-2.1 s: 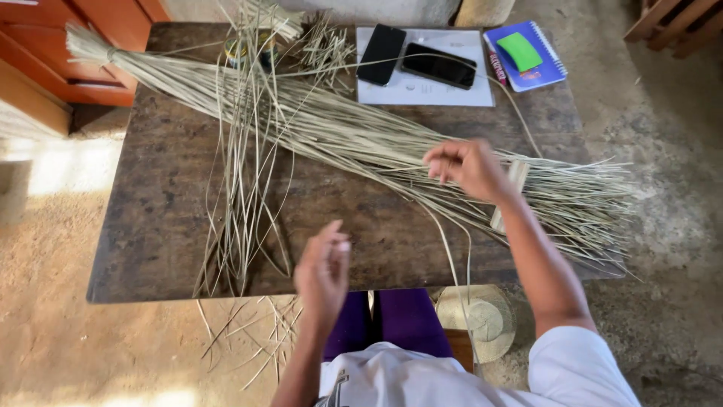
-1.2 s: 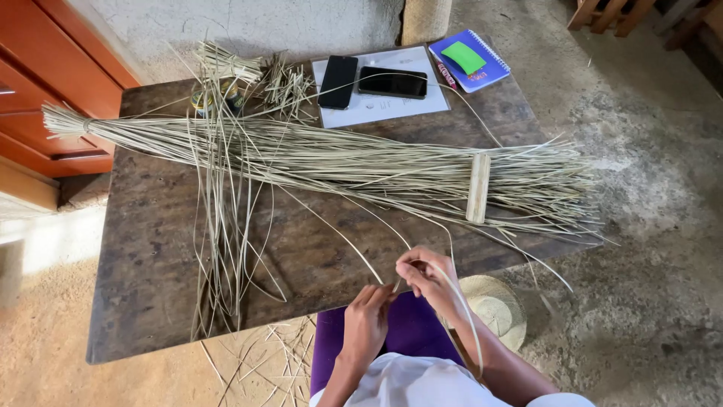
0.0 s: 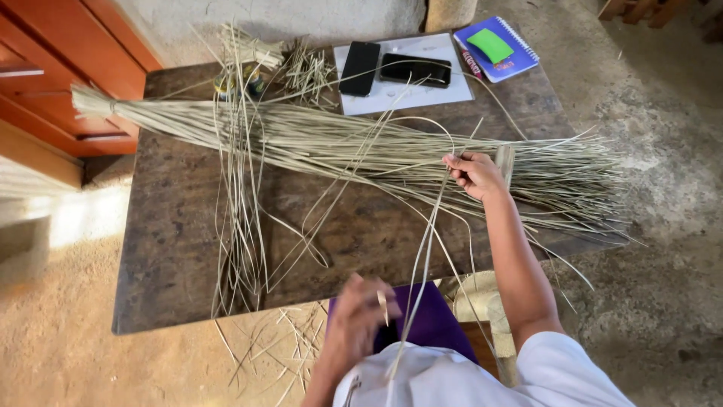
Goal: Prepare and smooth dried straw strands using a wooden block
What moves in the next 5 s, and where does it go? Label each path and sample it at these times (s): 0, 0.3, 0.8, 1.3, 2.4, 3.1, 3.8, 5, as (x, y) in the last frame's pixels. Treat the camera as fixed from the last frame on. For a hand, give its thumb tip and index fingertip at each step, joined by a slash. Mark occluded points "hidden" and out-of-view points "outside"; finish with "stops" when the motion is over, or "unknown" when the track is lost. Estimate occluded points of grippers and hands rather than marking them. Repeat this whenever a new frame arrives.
dried straw strand: (433, 220) (430, 228) (467, 237) (438, 234) (447, 265) (473, 244) (477, 260) (437, 249)
looped thin straw strand: (337, 194) (328, 199) (266, 170) (291, 193) stops
left hand: (363, 302)/(385, 301) (344, 214)/(317, 189) (271, 182)/(272, 180) (417, 260)/(415, 246) (430, 272)/(434, 267) (426, 281)/(431, 264) (424, 285)/(426, 288) (380, 330)/(378, 330)
right hand: (447, 159)/(445, 161) (443, 169)/(446, 174) (483, 179)/(485, 183) (455, 175)/(456, 182) (409, 294)/(406, 275) (458, 251)/(451, 249) (503, 243)/(497, 246) (481, 190)/(478, 187)

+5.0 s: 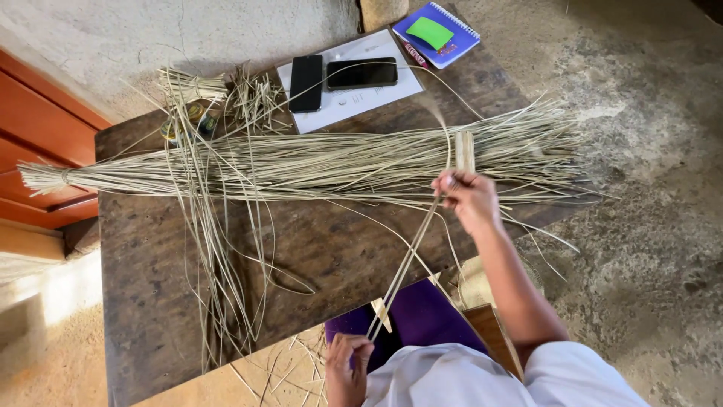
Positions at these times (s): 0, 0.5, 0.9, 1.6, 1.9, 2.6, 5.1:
wooden block: (464, 158) (464, 158) (464, 158) (464, 158) (464, 158) (470, 165) (385, 340)
dried straw strand: (411, 251) (420, 242) (413, 242) (419, 245) (399, 257) (391, 217) (382, 216)
left hand: (372, 345)/(370, 345) (352, 375)/(356, 372) (326, 385)/(327, 391) (341, 385)/(341, 393) (338, 371)/(339, 364) (372, 315)/(359, 297) (362, 333)/(360, 339)
right hand: (442, 183)/(438, 180) (467, 133)/(466, 132) (479, 125)/(477, 126) (493, 112)/(490, 113) (494, 99)/(490, 100) (460, 175)/(475, 155) (373, 346)/(363, 334)

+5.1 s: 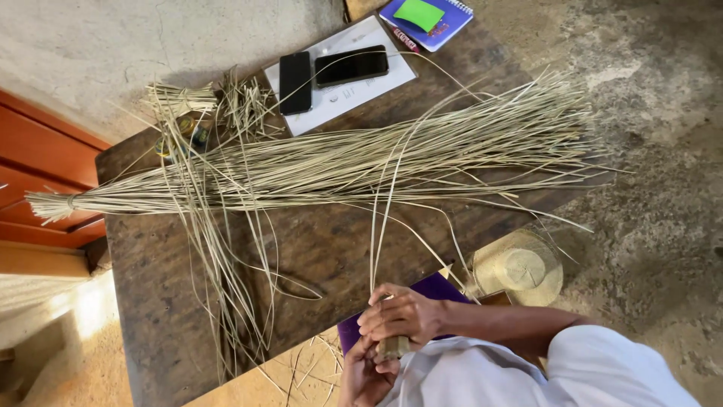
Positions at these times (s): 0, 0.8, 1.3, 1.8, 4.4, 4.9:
wooden block: (393, 343) (407, 183) (449, 80) (362, 228) (476, 128) (476, 128)
dried straw strand: (382, 215) (389, 228) (400, 233) (392, 238) (367, 243) (420, 249)
left hand: (373, 333)/(372, 339) (371, 382)/(368, 387) (338, 402)/outside (371, 369)/(373, 372) unknown
right hand: (381, 351)/(370, 339) (397, 173)/(404, 186) (432, 78)/(438, 84) (388, 237)/(389, 223) (395, 340)/(385, 344) (450, 209)/(448, 215)

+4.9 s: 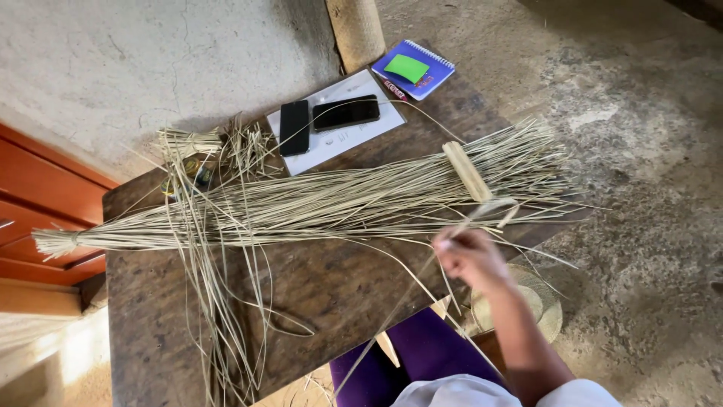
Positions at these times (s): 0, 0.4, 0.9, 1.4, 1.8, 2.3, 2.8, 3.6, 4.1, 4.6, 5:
dried straw strand: (412, 285) (527, 300) (212, 219) (199, 244) (343, 260) (389, 251) (389, 280) (375, 255) (443, 297) (185, 269) (207, 290)
right hand: (440, 246)/(437, 252) (682, 247)/(685, 252) (416, 78)/(423, 82) (438, 249)/(432, 238) (358, 333)/(336, 332) (361, 317)/(354, 316) (422, 212)/(418, 216) (498, 163)/(513, 144) (533, 237)/(541, 243) (357, 120)/(365, 110) (347, 243)/(346, 240)

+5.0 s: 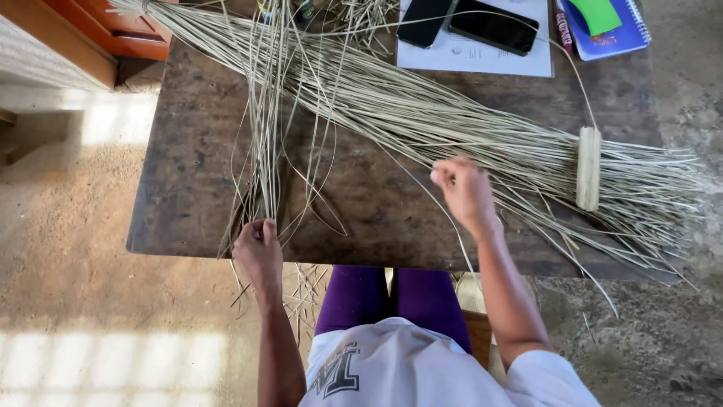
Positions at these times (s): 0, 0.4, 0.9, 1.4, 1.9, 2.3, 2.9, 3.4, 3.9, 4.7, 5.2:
dried straw strand: (269, 141) (272, 151) (274, 158) hidden hidden hidden hidden hidden hidden hidden hidden
dried straw strand: hidden hidden hidden hidden (434, 156) (419, 210) (415, 256) (447, 238) (435, 239) (442, 193) (480, 220)
left hand: (269, 223)/(269, 225) (278, 238)/(277, 240) (277, 243)/(268, 241) (290, 241)/(284, 235) (447, 199)/(453, 163) (468, 246)/(474, 242) (431, 315)/(433, 308) (383, 287)/(388, 288) (287, 262)/(293, 255) (405, 277)/(414, 285) (389, 297)/(399, 303)
right hand: (432, 177)/(432, 173) (461, 164)/(458, 161) (452, 126)/(450, 125) (460, 126)/(457, 132) (487, 179)/(488, 177) (485, 255)/(471, 233) (435, 289)/(415, 281) (511, 212)/(507, 209) (679, 239)/(658, 257) (420, 261)/(408, 248) (462, 231)/(457, 236)

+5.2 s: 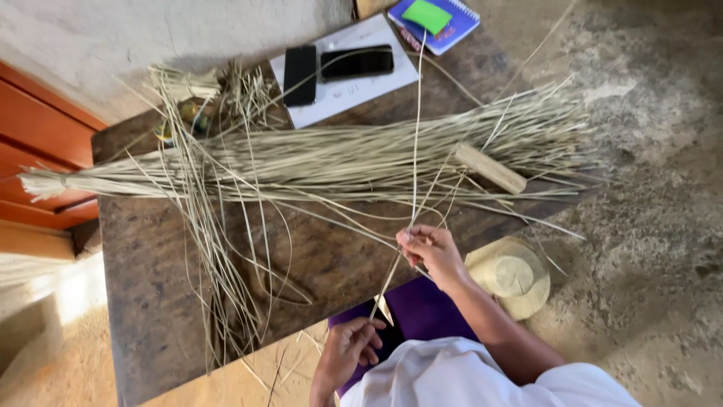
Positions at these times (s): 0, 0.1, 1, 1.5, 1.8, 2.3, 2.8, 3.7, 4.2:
wooden block: (490, 168) (490, 168) (490, 168) (490, 168) (474, 162) (481, 168) (384, 306) (411, 135) (508, 11)
dried straw strand: (412, 220) (413, 216) (421, 220) (387, 201) (383, 204) (388, 206) (398, 214) (392, 222) (405, 228)
left hand: (373, 327)/(385, 327) (377, 328)/(388, 329) (380, 312)/(395, 322) (364, 303)/(381, 311) (363, 306)/(380, 312) (367, 302)/(383, 305) (374, 321)/(381, 323) (348, 351)/(364, 368) unknown
right hand: (400, 238)/(399, 244) (399, 240)/(398, 246) (412, 244)/(412, 250) (407, 272)/(401, 268) (468, 179)/(475, 157) (479, 176)/(488, 169) (369, 307)/(382, 309) (411, 133)/(403, 120) (512, 16)/(521, 11)

